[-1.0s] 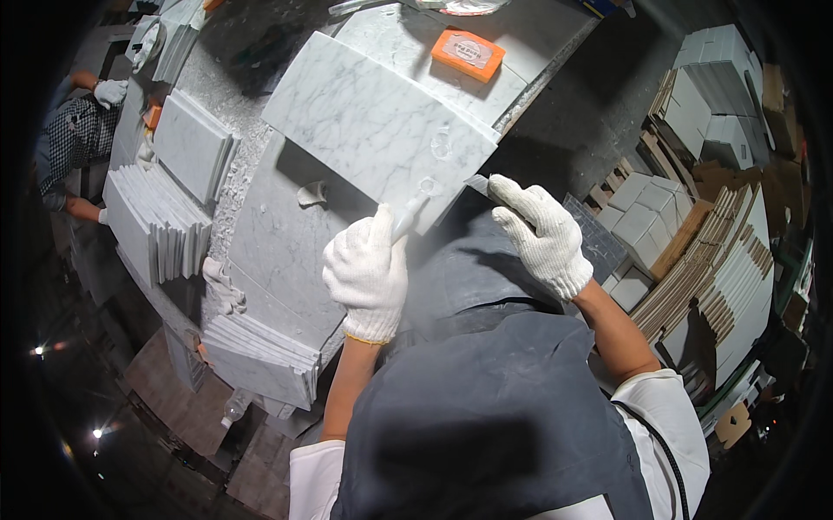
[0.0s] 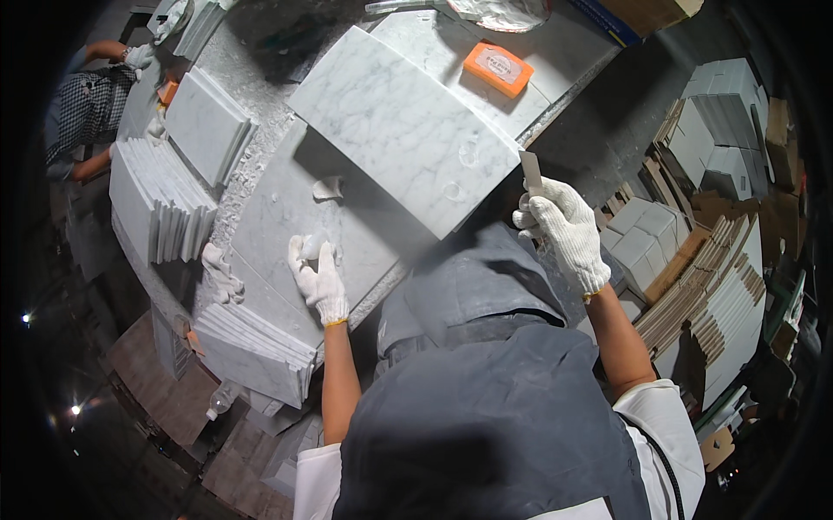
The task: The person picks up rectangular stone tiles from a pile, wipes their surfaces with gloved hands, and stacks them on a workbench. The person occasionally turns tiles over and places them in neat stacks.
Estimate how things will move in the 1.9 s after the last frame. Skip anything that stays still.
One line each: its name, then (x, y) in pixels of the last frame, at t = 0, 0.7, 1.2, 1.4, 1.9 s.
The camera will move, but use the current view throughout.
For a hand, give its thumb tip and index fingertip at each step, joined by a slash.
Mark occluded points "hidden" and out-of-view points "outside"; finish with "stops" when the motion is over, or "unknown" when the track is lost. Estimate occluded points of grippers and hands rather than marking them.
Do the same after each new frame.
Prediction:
flat metal scraper blade: (531, 172) (571, 164) (560, 158) (543, 148) (476, 127)
left hand: (327, 246)/(296, 239) (463, 185)/(450, 139) (464, 184)/(463, 129) (463, 190)/(456, 134) (411, 111)/(393, 83)
right hand: (534, 198)/(528, 185) (563, 180)/(553, 170) (565, 185)/(552, 176) (550, 168)/(542, 158) (501, 151)/(487, 118)

